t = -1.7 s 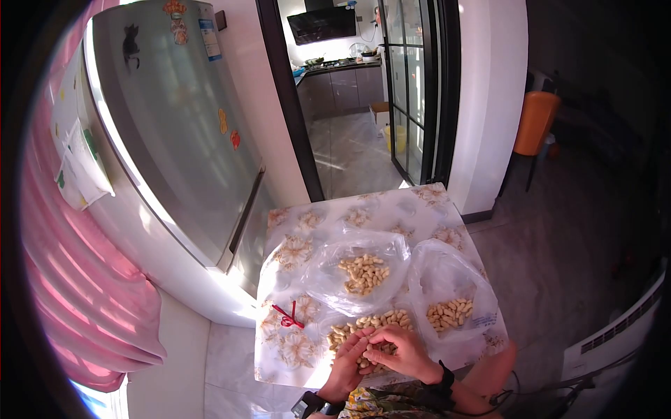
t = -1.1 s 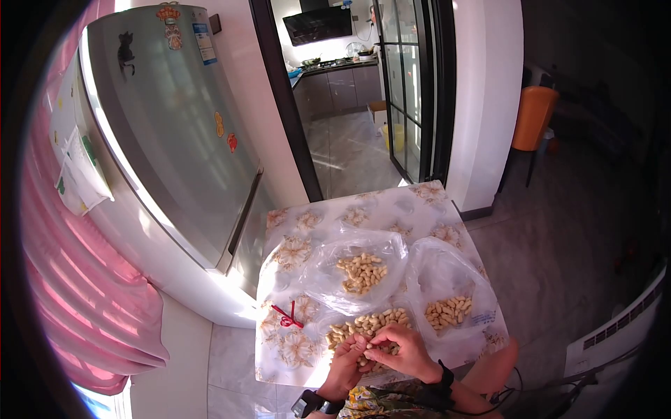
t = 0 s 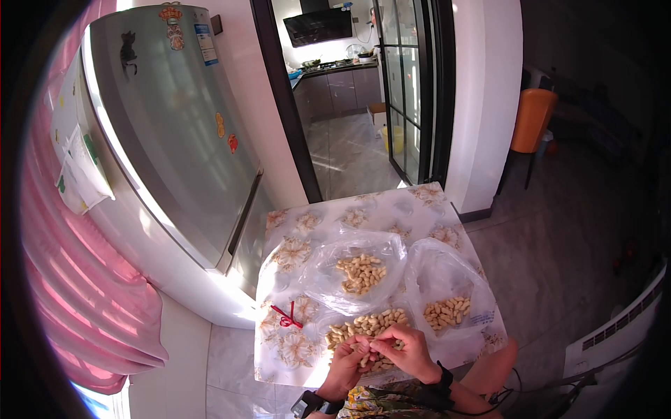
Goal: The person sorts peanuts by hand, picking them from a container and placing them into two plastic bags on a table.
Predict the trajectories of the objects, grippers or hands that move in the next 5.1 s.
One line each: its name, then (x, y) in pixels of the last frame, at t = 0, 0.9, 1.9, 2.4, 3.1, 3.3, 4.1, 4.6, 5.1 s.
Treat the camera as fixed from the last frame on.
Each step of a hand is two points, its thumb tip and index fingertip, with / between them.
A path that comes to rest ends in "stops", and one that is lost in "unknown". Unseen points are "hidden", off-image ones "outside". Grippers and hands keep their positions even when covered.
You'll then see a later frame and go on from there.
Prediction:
peanut in shell: (370, 343) (363, 343) (351, 352) (360, 351) (369, 343) (369, 343) (368, 342) (438, 297) hidden
left hand: (364, 340)/(369, 343) (357, 341)/(362, 345) (337, 334)/(351, 335) (352, 335)/(364, 338) (362, 341)/(366, 343) (363, 342)/(365, 345) (364, 343)/(367, 342) (357, 337)/(369, 340) (362, 340)/(371, 341)
right hand: (375, 344)/(378, 339) (367, 347)/(370, 341) (355, 354)/(355, 342) (361, 356)/(365, 349) (371, 350)/(376, 343) (370, 350)/(377, 344) (373, 347)/(377, 343) (440, 303)/(444, 297) (441, 317)/(443, 311)

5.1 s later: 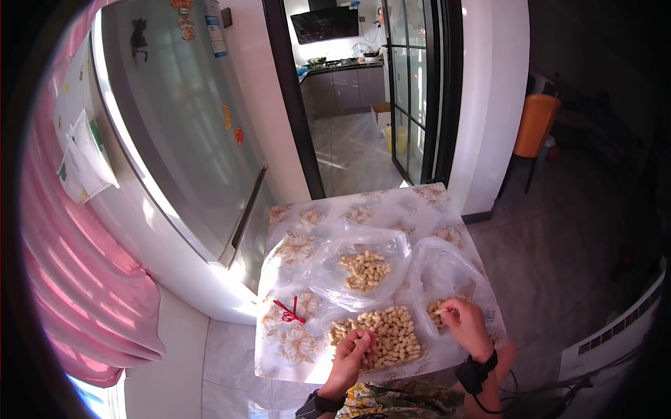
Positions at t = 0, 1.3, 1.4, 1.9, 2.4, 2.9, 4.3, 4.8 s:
peanut in shell: hidden hidden (371, 341) (370, 345) (385, 336) hidden hidden hidden
left hand: (367, 336)/(375, 337) (376, 339)/(379, 325) (380, 341)/(380, 325) (383, 343)/(379, 325) (363, 334)/(375, 334) (361, 329)/(372, 335) (361, 304)/(365, 291) (331, 313)/(334, 309)
right hand: (445, 314)/(447, 309) (375, 347)/(377, 339) (375, 348)/(377, 340) (377, 348)/(376, 340) (393, 340)/(395, 330) (453, 332)/(445, 322) (428, 300)/(419, 287) (410, 293)/(410, 293)

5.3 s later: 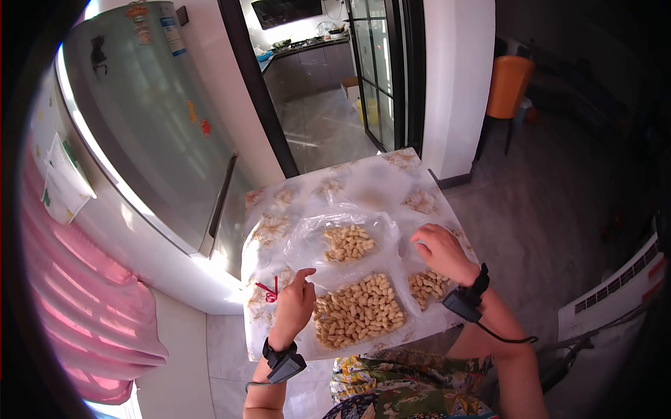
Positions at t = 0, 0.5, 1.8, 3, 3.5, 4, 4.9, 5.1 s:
left hand: (309, 286)/(313, 275) (339, 302)/(344, 292) (353, 307)/(363, 305) stops
right hand: (418, 247)/(417, 240) (405, 269)/(404, 257) (396, 300)/(399, 281) (404, 284)/(406, 269) (401, 289)/(396, 279) (391, 296)/(385, 276) outside outside

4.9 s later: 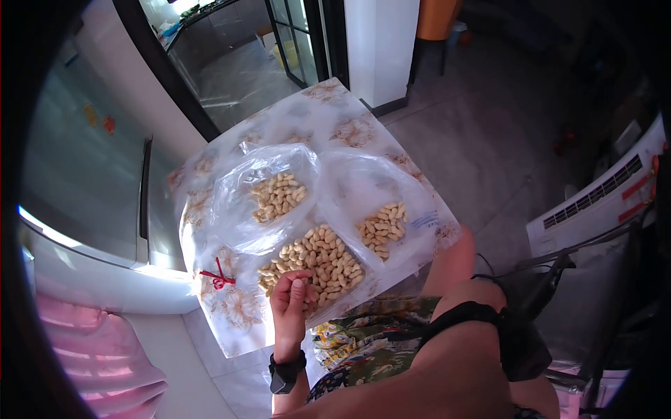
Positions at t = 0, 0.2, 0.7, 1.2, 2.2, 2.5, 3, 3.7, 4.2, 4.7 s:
peanut in shell: hidden hidden hidden hidden (301, 281) (303, 275) (304, 277) (265, 217) hidden hidden
right hand: outside outside outside outside (306, 285)/(298, 275) (309, 278)/(303, 267) (307, 281)/(311, 272) (277, 241)/(270, 215) (297, 304)/(290, 289) (304, 297)/(299, 286)

